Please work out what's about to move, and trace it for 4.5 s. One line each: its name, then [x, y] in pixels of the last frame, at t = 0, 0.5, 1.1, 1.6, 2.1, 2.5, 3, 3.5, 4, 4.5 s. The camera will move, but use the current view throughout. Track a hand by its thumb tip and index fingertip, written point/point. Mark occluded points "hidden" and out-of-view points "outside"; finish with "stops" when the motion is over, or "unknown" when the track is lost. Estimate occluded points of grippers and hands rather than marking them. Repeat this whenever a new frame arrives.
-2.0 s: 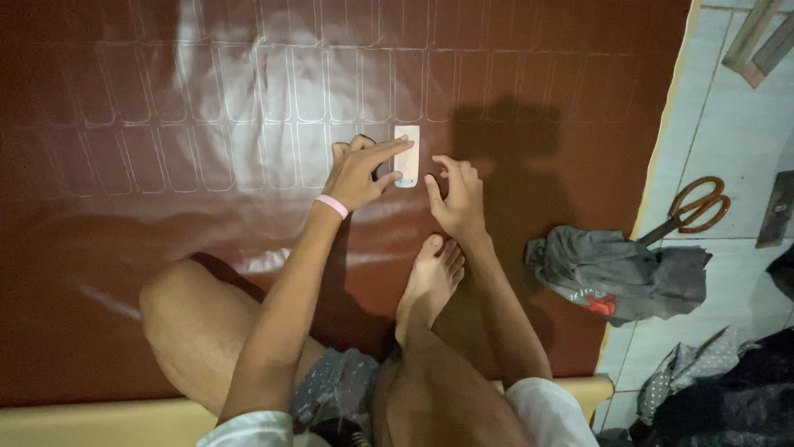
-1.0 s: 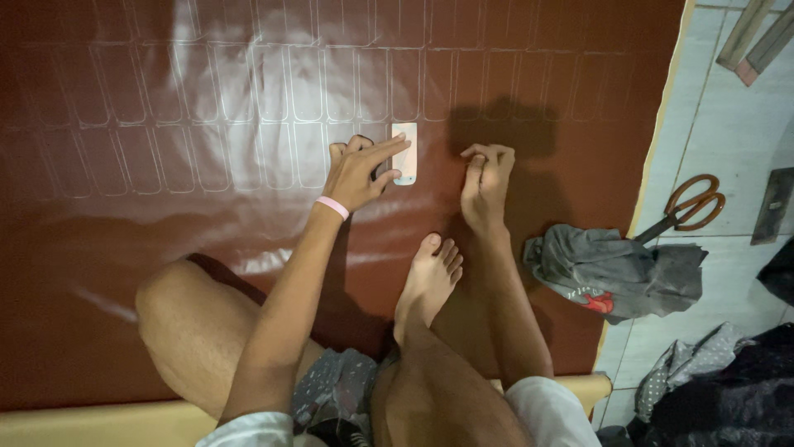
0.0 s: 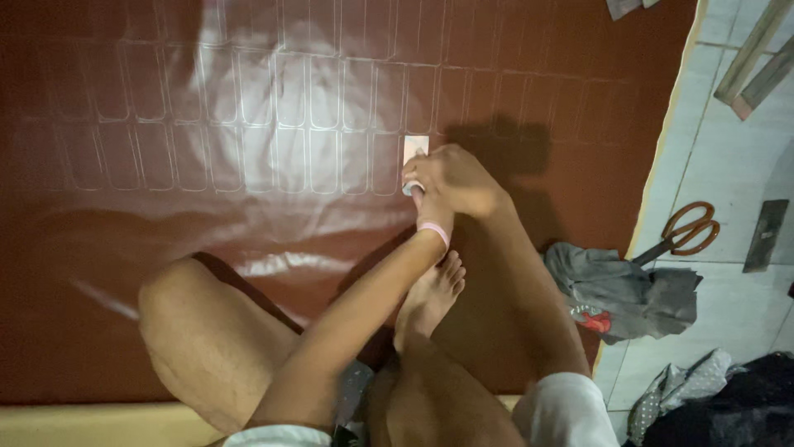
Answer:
small pink card template: [416, 163] [416, 166] [418, 163] [420, 162] [421, 163] [431, 167] [434, 161] [438, 158] [432, 171] [430, 174]
thin metal marking tool: [430, 144] [432, 158] [435, 173] [434, 188] [425, 187] [442, 191] [449, 185] [468, 175] hidden hidden
left hand: [423, 194]/[428, 171] [424, 187]/[431, 163] [408, 180]/[419, 151] [410, 182]/[416, 159] [414, 185]/[416, 163] [424, 188]/[424, 172] [427, 183]/[429, 163] [427, 179]/[431, 160] [433, 192]/[448, 164] [443, 202]/[445, 184]
right hand: [419, 186]/[412, 182] [418, 157]/[419, 137] [452, 183]/[441, 181] [454, 198]/[441, 192] [446, 195]/[436, 189] [469, 200]/[458, 196] [476, 196]/[465, 192] [495, 185]/[486, 181] [435, 190]/[433, 192] [439, 173]/[436, 144]

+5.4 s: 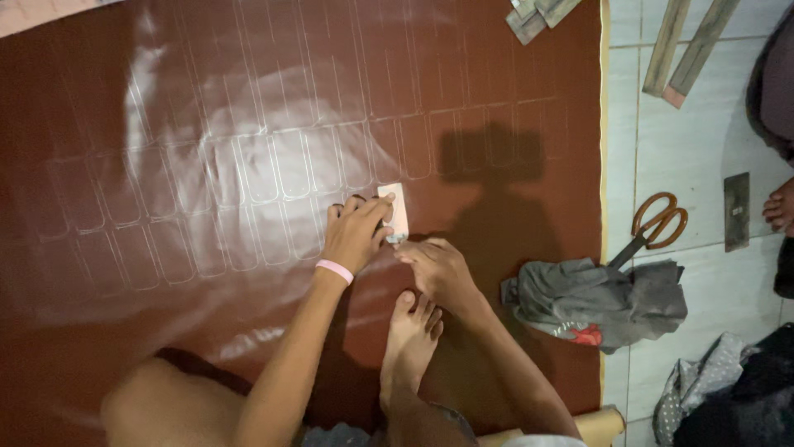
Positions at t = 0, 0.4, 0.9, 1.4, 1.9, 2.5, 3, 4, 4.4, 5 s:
small pink card template: [393, 214] [394, 214] [400, 215] [416, 212] [418, 213] [417, 208] [419, 209] [422, 214] [425, 214] [451, 212]
thin metal marking tool: [395, 246] [409, 236] [413, 236] [430, 233] [445, 222] [438, 198] [433, 179] [442, 236] [438, 235] [463, 234]
left hand: [391, 233]/[390, 213] [393, 235]/[393, 205] [401, 237]/[397, 221] [414, 233]/[412, 219] [412, 231]/[414, 218] [426, 234]/[433, 219] [437, 230]/[440, 208] [420, 232]/[418, 217] [422, 234]/[419, 220] [446, 231]/[445, 216]
right hand: [416, 261]/[405, 255] [434, 250]/[424, 245] [438, 242]/[426, 237] [460, 235]/[450, 232] [473, 229]/[463, 225] [424, 231]/[421, 230] [451, 191]/[439, 184] [462, 246]/[454, 239] [457, 245]/[448, 240] [490, 237]/[480, 235]

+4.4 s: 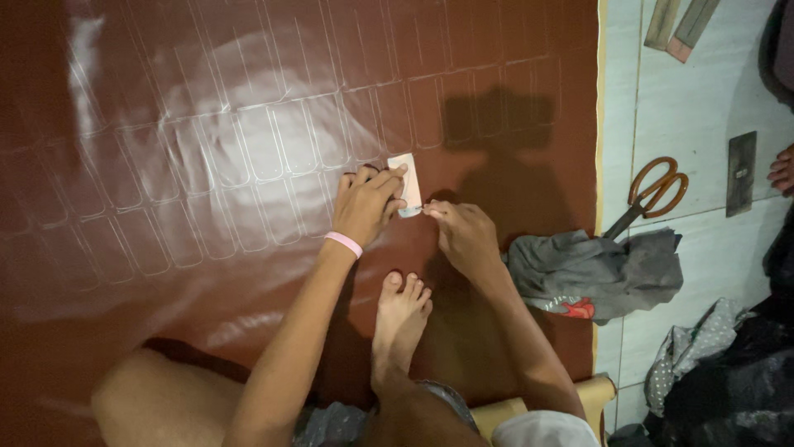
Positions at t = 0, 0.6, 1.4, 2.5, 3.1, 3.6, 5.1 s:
small pink card template: [406, 185] [433, 181] [427, 182] [424, 182] [430, 176] [433, 182] [428, 157]
thin metal marking tool: [419, 207] [446, 205] [449, 207] hidden [452, 150] [440, 214] hidden
left hand: [403, 206]/[399, 191] [429, 202]/[428, 186] [428, 199]/[426, 186] [451, 214]/[452, 188] [443, 196]/[442, 177] [429, 197]/[440, 174] [387, 226]/[390, 216]
right hand: [440, 218]/[430, 213] [475, 208]/[465, 205] [478, 210]/[469, 207] [435, 199]/[426, 191] [477, 164]/[463, 161] [465, 225]/[454, 219] [532, 289]/[519, 290]

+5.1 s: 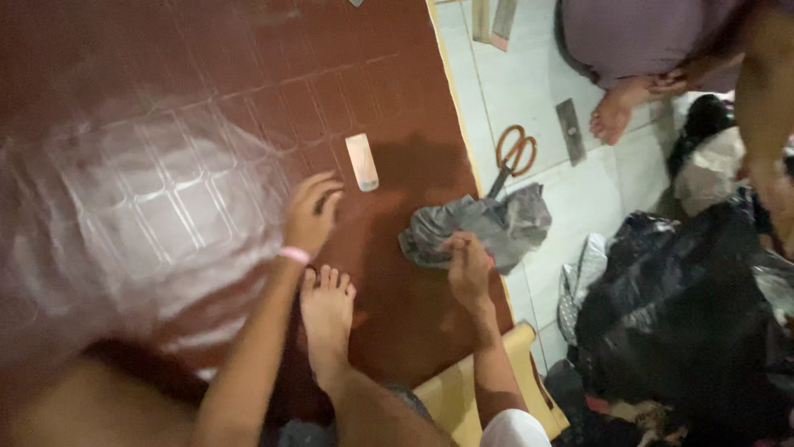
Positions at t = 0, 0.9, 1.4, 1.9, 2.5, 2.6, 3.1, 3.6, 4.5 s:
small pink card template: [362, 163] [362, 163] [366, 171] [361, 181] stops
left hand: [334, 200]/[336, 192] [294, 318]/[289, 304] [339, 178]/[336, 171] [346, 171]/[356, 154] [343, 176]/[355, 153] [345, 177]/[356, 155] [363, 173]/[361, 152] [369, 190]/[368, 168] [386, 182]/[375, 173]
right hand: [458, 240]/[449, 245] [407, 256]/[413, 235] [385, 185]/[388, 154] [381, 183]/[383, 154] [379, 184]/[381, 156] [379, 184]/[381, 156] [381, 184]/[383, 156] [392, 167]/[383, 156] [397, 133]/[384, 128]

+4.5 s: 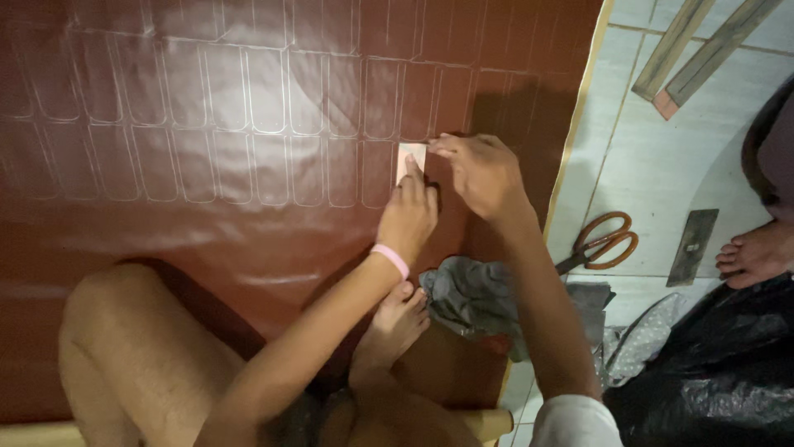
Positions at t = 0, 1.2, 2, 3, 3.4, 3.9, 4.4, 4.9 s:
small pink card template: [411, 173] [415, 177] [431, 181] [447, 174] [442, 171] [443, 178] [454, 177] [458, 178]
thin metal marking tool: hidden hidden [439, 201] [460, 203] [465, 189] [471, 169] [477, 150] [446, 211]
left hand: [426, 200]/[418, 184] [401, 200]/[411, 177] [421, 213]/[432, 176] [438, 211]/[449, 161] [444, 198]/[453, 169] [440, 207]/[454, 184] [445, 193]/[449, 177] [445, 197]/[451, 179]
right hand: [453, 159]/[437, 149] [442, 227]/[430, 216] [464, 210]/[453, 204] [491, 211]/[481, 207] [489, 181]/[475, 179] [448, 181]/[448, 167] [503, 165]/[490, 161] [472, 234]/[461, 226]

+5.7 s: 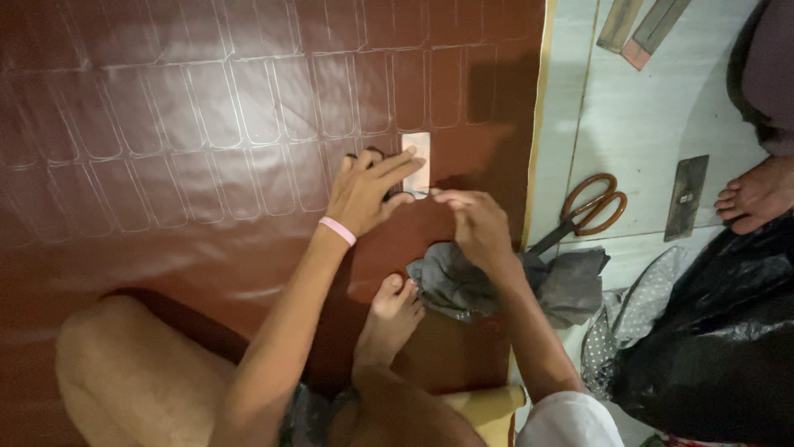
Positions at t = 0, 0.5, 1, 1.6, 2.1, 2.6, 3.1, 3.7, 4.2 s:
small pink card template: [416, 165] [443, 160] [444, 160] [436, 158] [437, 165] [443, 164] [444, 166] [452, 163] [475, 156]
thin metal marking tool: [424, 192] [463, 192] [461, 194] hidden hidden hidden [466, 189] [467, 193] [494, 195]
left hand: [412, 201]/[419, 163] [439, 194]/[445, 150] [440, 193]/[443, 152] [439, 195]/[454, 165] [442, 187]/[447, 162] [437, 190]/[438, 161] [442, 191]/[439, 166] [451, 200]/[449, 168] [469, 194]/[464, 161]
right hand: [454, 202]/[443, 197] [501, 196]/[487, 194] [499, 197]/[485, 194] [445, 189]/[437, 189] [463, 143]/[446, 137] [477, 201]/[464, 188] [488, 208]/[477, 196] [494, 201]/[483, 199] [533, 201]/[517, 198]

